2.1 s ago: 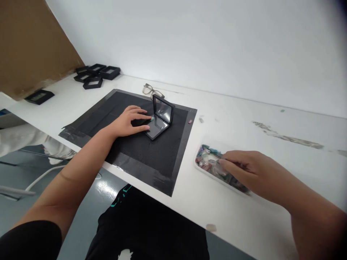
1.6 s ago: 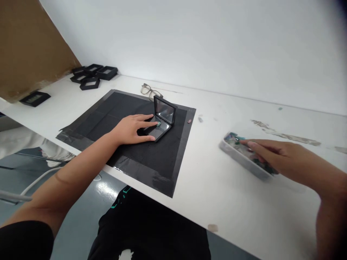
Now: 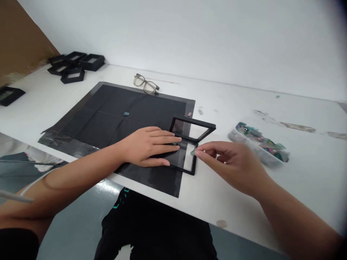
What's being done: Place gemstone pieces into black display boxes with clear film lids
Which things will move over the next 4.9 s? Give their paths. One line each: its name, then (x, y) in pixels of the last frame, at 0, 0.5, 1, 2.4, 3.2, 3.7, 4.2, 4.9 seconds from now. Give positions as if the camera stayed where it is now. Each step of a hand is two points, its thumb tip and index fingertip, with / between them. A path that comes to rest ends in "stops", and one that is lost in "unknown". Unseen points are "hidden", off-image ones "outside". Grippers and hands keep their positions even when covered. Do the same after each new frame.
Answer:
black hinged display box with clear film: (187, 142) (186, 141) (186, 141) (193, 133) stops
clear plastic tub of gemstones: (259, 145) (259, 145) (259, 145) (240, 168) (228, 167) (237, 168) (240, 169) (244, 165)
pale green gemstone: (194, 152) (183, 148) (179, 145) hidden hidden hidden hidden hidden
dark green gemstone: hidden hidden hidden hidden hidden (232, 149) (259, 140) (308, 175)
left hand: (169, 163)/(179, 149) (169, 161)/(170, 147) (173, 160)/(175, 146) (235, 184)/(241, 162) (219, 186)/(208, 172) (234, 189)/(229, 168) (232, 167)/(229, 157) (243, 192)/(247, 186)
right hand: (195, 152)/(195, 156) (187, 149)/(185, 150) (185, 146)/(180, 147) (246, 145)/(240, 139) (220, 156)/(216, 161) (236, 149)/(229, 149) (262, 137)/(254, 140) (293, 172)/(303, 171)

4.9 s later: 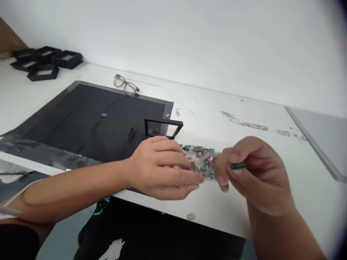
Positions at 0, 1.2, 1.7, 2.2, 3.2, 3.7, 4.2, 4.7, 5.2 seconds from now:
clear plastic tub of gemstones: (201, 161) (201, 155) (210, 143) stops
dark green gemstone: (238, 166) (177, 133) (200, 185) (197, 176) (186, 167) (178, 152) (161, 145) (161, 148) (158, 154)
left hand: (198, 185)/(201, 179) (184, 137)/(176, 134) (195, 180)/(198, 182) (192, 175)/(193, 171) (184, 166)/(183, 163) (153, 131)/(162, 129) (156, 190)/(144, 162) (163, 179)/(156, 153) (154, 163)/(149, 158)
right hand: (230, 165)/(234, 163) (193, 167)/(190, 153) (202, 177)/(197, 153) (193, 182)/(187, 171) (185, 167)/(182, 161) (181, 156)/(175, 151) (165, 147)/(163, 144) (165, 150)/(162, 147) (163, 155)/(159, 156)

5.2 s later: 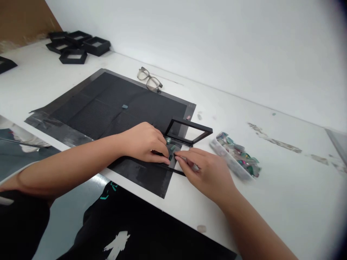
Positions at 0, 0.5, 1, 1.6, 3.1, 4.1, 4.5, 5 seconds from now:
pale green gemstone: (171, 149) (171, 149) (171, 149) (171, 149) (171, 149) (171, 149) (171, 149) (176, 143)
dark green gemstone: (175, 155) (174, 158) (174, 158) (177, 158) (185, 152) (185, 149) (178, 145) (178, 145)
left hand: (171, 164)/(165, 157) (173, 158)/(171, 155) (173, 157)/(170, 156) (174, 158)/(170, 157) (168, 122)/(172, 120) (173, 155)/(174, 139) (170, 144)/(164, 135) (171, 143)/(166, 139)
right hand: (180, 157)/(175, 158) (177, 159)/(172, 159) (178, 160)/(175, 163) (178, 160)/(177, 160) (184, 154)/(184, 154) (187, 151)/(186, 156) (185, 146)/(185, 153) (183, 145)/(182, 157)

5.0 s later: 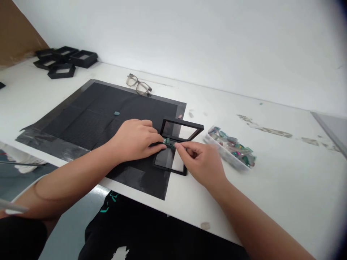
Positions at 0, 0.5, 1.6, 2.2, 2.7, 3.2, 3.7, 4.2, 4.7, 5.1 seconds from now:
clear plastic tub of gemstones: (230, 148) (230, 148) (230, 148) (230, 148) (230, 148) (230, 148) (212, 162) (209, 164) stops
left hand: (165, 144)/(160, 141) (165, 146)/(169, 140) (163, 143)/(163, 137) (169, 138)/(163, 137) (171, 142)/(159, 141) (177, 171)/(174, 165) (177, 180)/(193, 171) (178, 182)/(192, 167) stops
right hand: (177, 144)/(178, 156) (178, 148)/(171, 143) (176, 154)/(171, 151) (174, 146)/(174, 146) (181, 146)/(181, 152) (252, 134)/(255, 140) (227, 142)/(230, 140) (226, 173)/(213, 160) (230, 172)/(214, 165) (228, 160)/(215, 159)

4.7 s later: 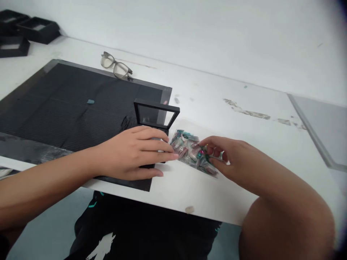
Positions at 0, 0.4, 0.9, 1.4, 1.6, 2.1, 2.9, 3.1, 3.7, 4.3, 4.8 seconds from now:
clear plastic tub of gemstones: (194, 152) (194, 152) (194, 153) (193, 152) (194, 152) (192, 158) (186, 157) (191, 159) (190, 161) (190, 158) (194, 153)
teal green oblong gemstone: hidden (208, 146) (216, 135) (220, 143) (212, 145) (203, 150) (186, 159) (191, 150) (195, 150) (176, 156) (155, 162)
left hand: (162, 173)/(177, 156) (161, 172)/(176, 157) (161, 173)/(175, 158) (160, 173)/(175, 157) (161, 173)/(174, 157) (171, 181)/(184, 165) (181, 162)/(178, 153) (179, 159)/(174, 153) (187, 170)/(183, 152) (166, 158)/(168, 164) (153, 168)/(156, 171)
right hand: (213, 157)/(199, 151) (211, 146)/(199, 146) (214, 138)/(208, 140) (218, 146)/(216, 155) (209, 148)/(208, 154) (205, 151)/(200, 160) (191, 159)/(192, 170) (192, 151)/(192, 161) (199, 149)/(188, 150) (185, 155)/(179, 148) (193, 143)/(194, 137)

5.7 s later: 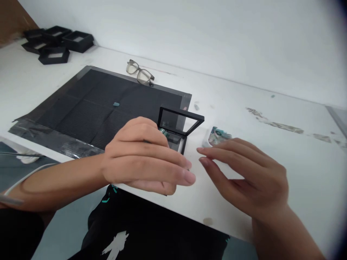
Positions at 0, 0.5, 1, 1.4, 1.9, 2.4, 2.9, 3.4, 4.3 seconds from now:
teal green oblong gemstone: hidden hidden hidden hidden hidden (196, 167) (198, 174) (201, 182) hidden
left hand: (186, 176)/(184, 180) (184, 172)/(186, 176) (176, 167)/(187, 168) (174, 156)/(187, 167) (189, 165)/(200, 164) (198, 178)/(207, 161) (204, 186)/(206, 179) (199, 184)/(198, 185) (193, 189)/(195, 188)
right hand: (203, 159)/(199, 154) (193, 166)/(191, 164) (192, 166)/(190, 165) (189, 168)/(186, 167) (193, 171)/(192, 176) (200, 166)/(201, 183) (199, 170)/(201, 193) (194, 173)/(205, 196) (197, 182)/(205, 201)

